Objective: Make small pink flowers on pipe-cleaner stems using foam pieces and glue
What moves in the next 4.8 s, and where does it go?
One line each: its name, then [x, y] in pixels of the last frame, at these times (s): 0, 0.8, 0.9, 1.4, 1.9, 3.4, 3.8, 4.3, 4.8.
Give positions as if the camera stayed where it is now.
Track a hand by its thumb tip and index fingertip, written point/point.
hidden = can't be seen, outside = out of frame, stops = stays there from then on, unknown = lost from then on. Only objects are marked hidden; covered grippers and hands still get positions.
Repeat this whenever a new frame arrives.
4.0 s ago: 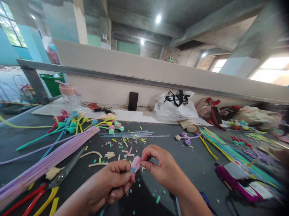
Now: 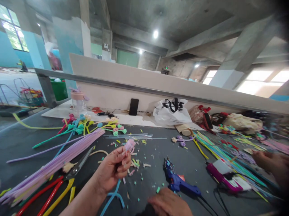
pink flower on blue pipe-cleaner stem: [129, 147] [121, 140] [124, 141] [122, 136] [127, 138] [122, 139] [124, 140] [127, 139] [128, 140]
blue hot glue gun: [177, 181] [173, 176] [177, 168] [146, 163] [145, 163] [150, 164] [147, 166] [144, 165] [146, 165]
left hand: [127, 152]/[126, 155] [121, 148]/[120, 150] [123, 149]/[122, 151] [122, 143]/[121, 145] [124, 143]/[124, 145] [122, 148]/[121, 149] [124, 148]/[123, 150] [126, 146]/[125, 148] [127, 146]/[126, 149]
right hand: [155, 203]/[147, 203] [190, 189]/[177, 172] [182, 179]/[175, 170] [140, 162]/[140, 159] [141, 165]/[139, 160] [142, 164]/[140, 161] [142, 165]/[138, 164] [140, 165]/[137, 164] [139, 163]/[137, 163]

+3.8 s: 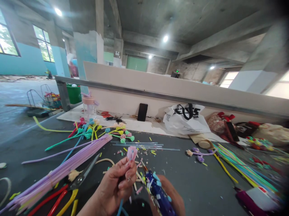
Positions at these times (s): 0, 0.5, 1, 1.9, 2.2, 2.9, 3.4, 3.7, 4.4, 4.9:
pink flower on blue pipe-cleaner stem: [131, 155] [134, 153] [136, 154] [134, 153] [127, 149] [124, 148] [128, 149] [130, 151] [137, 157] [138, 158]
blue hot glue gun: [158, 193] [154, 191] [157, 191] [164, 191] [184, 191] [197, 207] stops
left hand: [131, 165]/[129, 166] [133, 161]/[132, 163] [135, 162]/[133, 166] [133, 162]/[132, 163] [126, 159]/[126, 158] [124, 157]/[122, 158] [128, 159]/[126, 161] [129, 160]/[129, 162] [136, 166]/[135, 168] [137, 167]/[136, 169]
right hand: [152, 189]/[147, 186] [149, 189]/[146, 186] [148, 184]/[146, 184] [151, 182]/[151, 181] [182, 199]/[184, 193] [143, 198]/[136, 200] [138, 190]/[133, 190] [140, 179]/[135, 175] [144, 159]/[141, 159] [144, 157]/[142, 159]

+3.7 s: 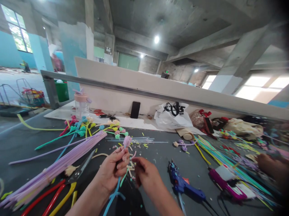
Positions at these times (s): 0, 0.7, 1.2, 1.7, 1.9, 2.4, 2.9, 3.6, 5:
pink flower on blue pipe-cleaner stem: [126, 143] [133, 147] [134, 148] [134, 148] [134, 149] [135, 149] [135, 148] [135, 149] [139, 157]
left hand: [126, 150]/[126, 152] [133, 154]/[132, 156] [133, 155]/[132, 157] [134, 156]/[133, 158] [134, 157]/[133, 158] [135, 159]/[134, 159] [134, 156]/[133, 158] [134, 156]/[133, 158] [139, 164]/[141, 160]
right hand: [135, 166]/[131, 163] [139, 148]/[137, 148] [139, 147]/[138, 148] [138, 146]/[139, 147] [139, 146]/[139, 148] [140, 146]/[139, 148] [143, 145]/[140, 140] [139, 150]/[138, 140] [142, 160]/[143, 159]

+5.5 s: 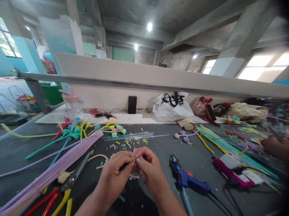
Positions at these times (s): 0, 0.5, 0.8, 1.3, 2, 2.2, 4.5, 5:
pink flower on blue pipe-cleaner stem: [134, 156] [134, 156] [136, 159] [137, 160] [135, 158] [133, 158] [118, 149] [61, 180]
left hand: [132, 163]/[136, 165] [131, 157]/[130, 156] [134, 159]/[132, 159] [136, 160]/[131, 160] [133, 160]/[135, 158] [133, 161]/[136, 158] [114, 153]/[112, 154] unknown
right hand: [135, 159]/[138, 159] [132, 166]/[135, 152] [134, 164]/[136, 156] [137, 163]/[139, 164] [135, 157]/[136, 156] [137, 155]/[137, 155] unknown

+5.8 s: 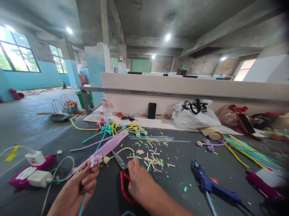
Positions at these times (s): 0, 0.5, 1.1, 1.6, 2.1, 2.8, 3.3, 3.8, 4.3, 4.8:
pink flower on blue pipe-cleaner stem: [95, 161] [130, 135] [133, 142] [136, 146] [137, 149] [136, 145] [137, 145] [135, 140] [140, 144] [140, 145]
scissors with red and yellow handles: [126, 171] [161, 144] [150, 156] [149, 159] [150, 162] [149, 160] stops
left hand: [93, 167]/[91, 163] [128, 138]/[128, 137] [131, 144]/[130, 146] [135, 147]/[135, 153] [136, 149]/[135, 153] [136, 146]/[133, 149] [138, 147]/[134, 150] [137, 142]/[132, 143] [142, 147]/[136, 148] [141, 147]/[138, 148]
right hand: [133, 182]/[127, 171] [164, 157]/[154, 145] [150, 168]/[149, 152] [150, 171]/[149, 154] [150, 174]/[150, 158] [149, 170]/[149, 154] stops

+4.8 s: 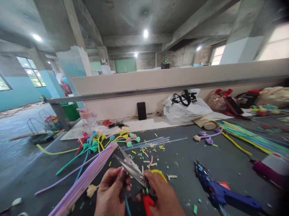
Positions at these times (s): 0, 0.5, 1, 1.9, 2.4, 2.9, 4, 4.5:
pink flower on blue pipe-cleaner stem: [125, 168] [124, 163] [125, 162] [125, 163] [143, 182] stops
scissors with red and yellow handles: [143, 179] [144, 178] [143, 178] [147, 167] [149, 177] stops
left hand: [126, 172]/[123, 172] [124, 170]/[119, 169] [123, 174]/[123, 173] [124, 166]/[124, 166] [140, 180]/[137, 181] [139, 179]/[137, 182] [142, 184]/[141, 186] [142, 186]/[145, 183]
right hand: [143, 196]/[141, 174] [145, 193]/[141, 173] [145, 195]/[141, 172] [154, 185]/[152, 160] [142, 199]/[138, 169] [142, 187]/[143, 185] [145, 184]/[145, 186] [146, 181]/[147, 181]

